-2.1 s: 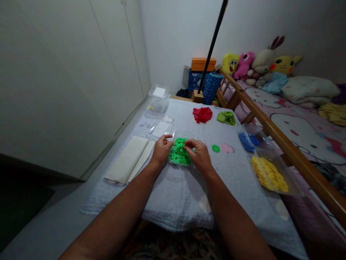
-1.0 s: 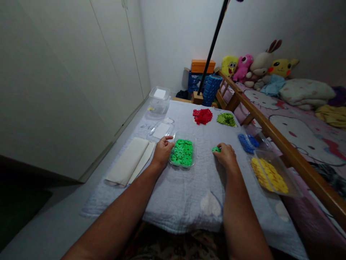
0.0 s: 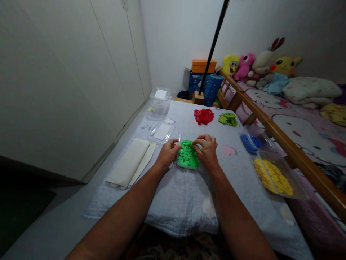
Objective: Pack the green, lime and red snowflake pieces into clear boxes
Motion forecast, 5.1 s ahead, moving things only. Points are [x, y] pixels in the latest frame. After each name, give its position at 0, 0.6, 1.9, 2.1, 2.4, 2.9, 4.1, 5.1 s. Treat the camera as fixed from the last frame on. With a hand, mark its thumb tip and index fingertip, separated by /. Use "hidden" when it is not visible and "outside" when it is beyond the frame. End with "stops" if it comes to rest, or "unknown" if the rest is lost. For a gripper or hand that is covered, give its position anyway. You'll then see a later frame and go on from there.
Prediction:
clear lid with white label: [162, 131] [162, 131] [168, 129] [174, 127] [183, 125] [190, 135] [190, 148] [190, 149]
left hand: [183, 145]/[181, 142] [178, 141]/[178, 142] [170, 143]/[171, 141] [175, 143]/[176, 142] [180, 146]/[181, 145] [190, 156]/[190, 155] [181, 147]/[179, 143] [179, 148]/[179, 142]
right hand: [194, 145]/[191, 145] [197, 144]/[194, 144] [204, 143]/[201, 143] [201, 144]/[201, 137] [197, 143]/[204, 132] [197, 143]/[206, 133] [203, 152]/[203, 142] [201, 153]/[202, 143]

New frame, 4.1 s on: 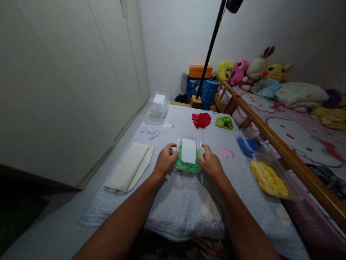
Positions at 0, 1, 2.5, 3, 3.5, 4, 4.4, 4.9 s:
clear box of green snowflake pieces: [188, 159] [188, 158] [188, 155] [185, 153] [185, 152] stops
clear lid with white label: [189, 151] [189, 152] [189, 149] [186, 148] [185, 147] stops
left hand: [179, 150]/[178, 147] [178, 151]/[178, 145] [179, 150]/[178, 145] [175, 148]/[174, 143] [174, 149]/[172, 143] [175, 150]/[173, 144] [175, 149]/[173, 143] [175, 145]/[174, 140]
right hand: [201, 156]/[201, 145] [199, 156]/[200, 147] [199, 152]/[201, 147] [195, 152]/[198, 147] stops

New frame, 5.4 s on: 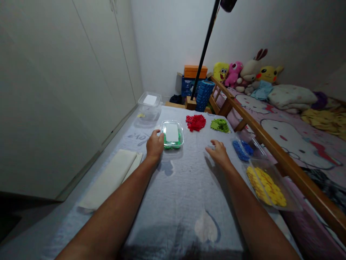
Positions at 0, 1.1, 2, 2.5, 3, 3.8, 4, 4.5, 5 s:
large bunch of lime snowflake pieces: [220, 126] [216, 125] [210, 138] [200, 155] [196, 163] stops
small bunch of lime snowflake pieces: hidden hidden [219, 123] [219, 123] [216, 122] [214, 125] [213, 129] [209, 141] hidden
right hand: [206, 148]/[209, 142] [212, 124]/[220, 119] [207, 138]/[213, 133] [201, 147]/[200, 147] [213, 124]/[218, 119] [213, 128]/[213, 126] unknown

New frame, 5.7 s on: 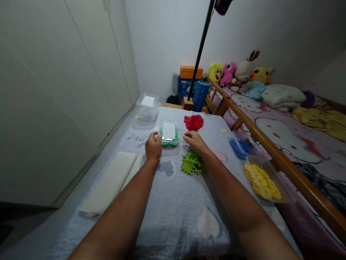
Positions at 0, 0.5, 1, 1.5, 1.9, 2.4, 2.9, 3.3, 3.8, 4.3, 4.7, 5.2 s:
clear box of green snowflake pieces: [169, 137] [177, 132] [212, 134] [212, 130] [215, 127] [218, 125] [222, 125] [225, 126] [227, 126] stops
clear lid with white label: [169, 131] [177, 126] [212, 130] [213, 127] [217, 123] [220, 120] [225, 119] [227, 120] [229, 122] [232, 123] stops
left hand: [160, 135]/[159, 134] [164, 135]/[165, 131] [167, 137]/[166, 133] [167, 138]/[166, 134] [168, 139]/[166, 134] [168, 140]/[166, 134] [168, 140]/[166, 134] [168, 140]/[166, 134] [167, 140]/[166, 134] [167, 140]/[166, 135] [169, 143]/[170, 138] [153, 122]/[153, 116]
right hand: [184, 137]/[183, 138] [187, 136]/[187, 131] [219, 138]/[219, 135] [204, 137]/[205, 135] [212, 132]/[212, 131] [219, 127]/[219, 127] [224, 126]/[224, 126] [227, 127]/[227, 128] unknown

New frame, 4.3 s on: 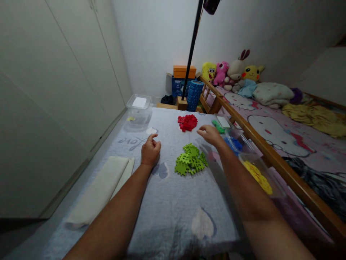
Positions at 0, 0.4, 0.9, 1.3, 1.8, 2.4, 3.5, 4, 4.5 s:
empty clear plastic box: [140, 109] [140, 109] [140, 109] [140, 108] [139, 107] [138, 110] [159, 144] [160, 149] [160, 149]
clear lid with white label: [139, 102] [139, 102] [139, 102] [139, 102] [140, 102] [138, 104] [159, 140] stops
left hand: [159, 142]/[158, 136] [162, 145]/[163, 140] [144, 124]/[144, 117] [145, 123]/[146, 116] [146, 121]/[148, 115] [145, 125]/[147, 116] [162, 168]/[168, 157] [142, 134]/[143, 130] [145, 128]/[145, 127]
right hand: [198, 132]/[199, 131] [184, 155]/[185, 147] [192, 149]/[191, 147] [198, 147]/[196, 149] [197, 148]/[194, 151] [195, 150]/[193, 153] stops

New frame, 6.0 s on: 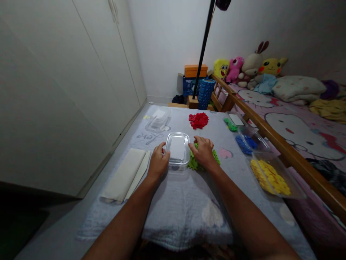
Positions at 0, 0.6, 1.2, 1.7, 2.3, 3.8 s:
left hand: [167, 151]/[166, 143] [168, 152]/[165, 144] [169, 151]/[166, 144] [168, 152]/[166, 142] [178, 157]/[171, 146] [184, 165]/[172, 152]
right hand: [189, 143]/[191, 139] [186, 140]/[186, 134] [188, 143]/[185, 131] unknown

